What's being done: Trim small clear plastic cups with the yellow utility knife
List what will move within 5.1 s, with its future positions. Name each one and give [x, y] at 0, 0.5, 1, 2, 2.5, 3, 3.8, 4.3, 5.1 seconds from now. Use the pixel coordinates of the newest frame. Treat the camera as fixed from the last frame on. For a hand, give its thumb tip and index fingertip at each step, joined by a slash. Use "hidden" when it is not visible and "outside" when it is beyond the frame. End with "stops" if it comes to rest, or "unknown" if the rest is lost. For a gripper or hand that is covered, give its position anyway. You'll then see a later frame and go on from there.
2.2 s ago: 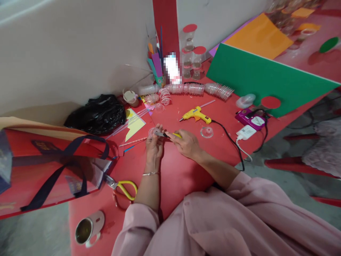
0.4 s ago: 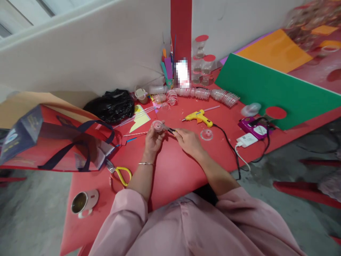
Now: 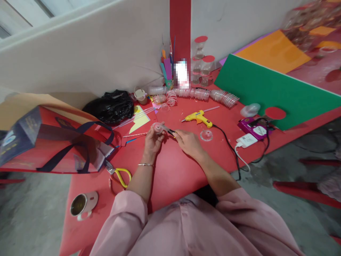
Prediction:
yellow utility knife: [174, 132] [177, 133] [178, 135] [180, 137] [181, 138] [181, 139] [182, 136] stops
small clear plastic cup piece: [158, 128] [161, 132] [164, 135] stops
left hand: [154, 127]/[160, 125] [158, 130]/[161, 128] [166, 140]/[169, 130] [167, 143]/[171, 133] [168, 143]/[171, 134] [171, 142]/[171, 135] [171, 142]/[171, 131] stops
right hand: [175, 134]/[173, 134] [172, 136]/[173, 132] [174, 137]/[176, 137] [176, 138]/[175, 137] [176, 139]/[175, 138] [176, 139]/[177, 141] [178, 137]/[179, 138] stops

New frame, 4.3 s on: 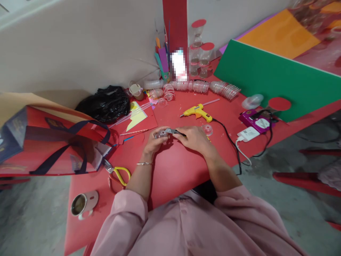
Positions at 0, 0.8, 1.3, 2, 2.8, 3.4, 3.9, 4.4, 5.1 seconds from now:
yellow utility knife: [180, 133] [181, 132] [180, 134] [181, 133] [181, 133] [181, 132] [180, 132] [186, 126] [174, 146]
small clear plastic cup piece: [161, 133] [161, 133] [161, 133] [161, 132] [161, 132] [161, 131] [160, 131] [160, 131] [148, 143]
left hand: [169, 139]/[168, 129] [169, 137]/[168, 127] [169, 137]/[168, 130] [170, 136]/[168, 128] [169, 137]/[168, 126] [169, 137]/[168, 125] [168, 135]/[162, 130] [167, 137]/[159, 122] [151, 146]/[153, 140]
right hand: [175, 134]/[175, 134] [175, 132]/[176, 133] [175, 135]/[176, 135] [175, 133]/[176, 133] [175, 133]/[176, 134] [174, 132]/[176, 131] [173, 133]/[175, 132] [181, 127]/[180, 117] [177, 154]/[173, 140]

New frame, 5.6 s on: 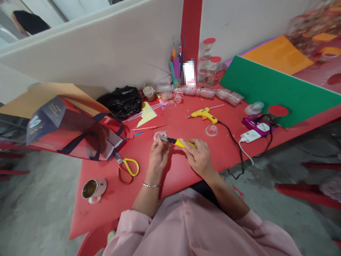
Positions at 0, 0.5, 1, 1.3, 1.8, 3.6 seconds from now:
yellow utility knife: [180, 143] [187, 139] [188, 142] [193, 139] [183, 143] [184, 153]
small clear plastic cup piece: [160, 137] [162, 138] [165, 139] [166, 139] [173, 145] [171, 148]
left hand: [161, 140]/[163, 136] [163, 141]/[165, 138] [165, 141]/[167, 138] [166, 141]/[169, 140] [175, 141]/[175, 140] [95, 198]/[93, 204]
right hand: [184, 150]/[179, 140] [190, 146]/[186, 136] [192, 148]/[188, 139] [196, 146]/[193, 137] [187, 148]/[184, 140] [168, 164]/[163, 161]

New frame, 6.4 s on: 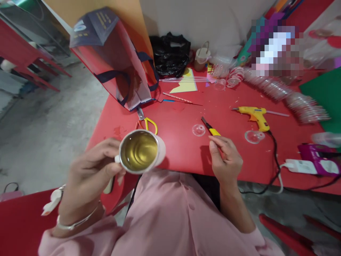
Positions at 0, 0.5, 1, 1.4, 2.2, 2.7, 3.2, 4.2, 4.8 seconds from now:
yellow utility knife: [215, 133] [213, 134] [220, 133] [216, 133] [222, 120] [223, 120] [223, 120] [227, 118] [223, 121]
small clear plastic cup piece: [199, 130] [199, 130] [199, 130] [199, 130] [197, 110] stops
pale pink mug: [142, 151] [106, 133] [103, 133] stops
left hand: [124, 160]/[124, 162] [104, 142]/[103, 143] [109, 143]/[95, 141] [200, 136]/[197, 124] [206, 113]/[200, 106] [205, 109]/[204, 104] [204, 108]/[203, 107] [203, 107]/[204, 112] [201, 106]/[203, 111]
right hand: [213, 144]/[210, 137] [212, 143]/[209, 135] [218, 142]/[215, 135] [216, 136]/[218, 129] [220, 126]/[223, 115] [220, 126]/[223, 115] [220, 126]/[223, 114] [226, 123]/[229, 113] [223, 125]/[226, 114]

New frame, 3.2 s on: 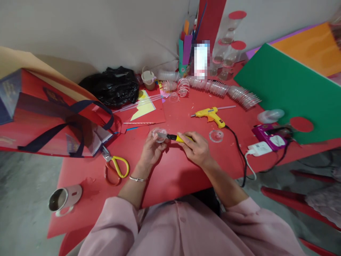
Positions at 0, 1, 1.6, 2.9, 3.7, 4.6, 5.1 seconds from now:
yellow utility knife: [180, 139] [183, 135] [181, 138] [183, 134] [178, 140] [180, 143] [187, 139]
small clear plastic cup piece: [160, 135] [159, 134] [158, 134] [154, 130] [153, 132] [155, 138] [156, 140]
left hand: [158, 135]/[159, 130] [157, 134]/[162, 135] [155, 133]/[162, 133] [153, 132]/[157, 134] [149, 133]/[155, 136] [153, 139]/[154, 142] [152, 141]/[154, 144]
right hand: [181, 143]/[177, 133] [185, 139]/[182, 129] [184, 140]/[180, 131] [184, 139]/[181, 130] [181, 142]/[178, 133] [182, 147]/[178, 137] [187, 145]/[184, 136]

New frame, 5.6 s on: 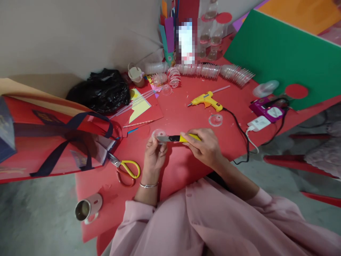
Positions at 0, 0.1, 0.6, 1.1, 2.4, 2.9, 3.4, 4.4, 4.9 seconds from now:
yellow utility knife: [183, 139] [185, 134] [184, 135] [183, 138] [190, 138] [196, 134] [188, 138] [184, 140] [188, 137]
small clear plastic cup piece: [159, 137] [160, 137] [161, 133] [162, 134] [165, 135] [166, 134] [163, 136] [160, 137] [158, 136]
left hand: [157, 140]/[159, 141] [158, 140]/[159, 141] [162, 139]/[160, 140] [158, 135]/[160, 141] [162, 137]/[161, 141] [164, 140]/[162, 141] [163, 141]/[160, 140] [159, 141]/[157, 142] [158, 141]/[156, 144]
right hand: [188, 139]/[182, 132] [189, 137]/[184, 130] [185, 140]/[181, 127] [183, 142]/[181, 130] [192, 142]/[191, 131] [194, 140]/[194, 128] [189, 143]/[186, 132] stops

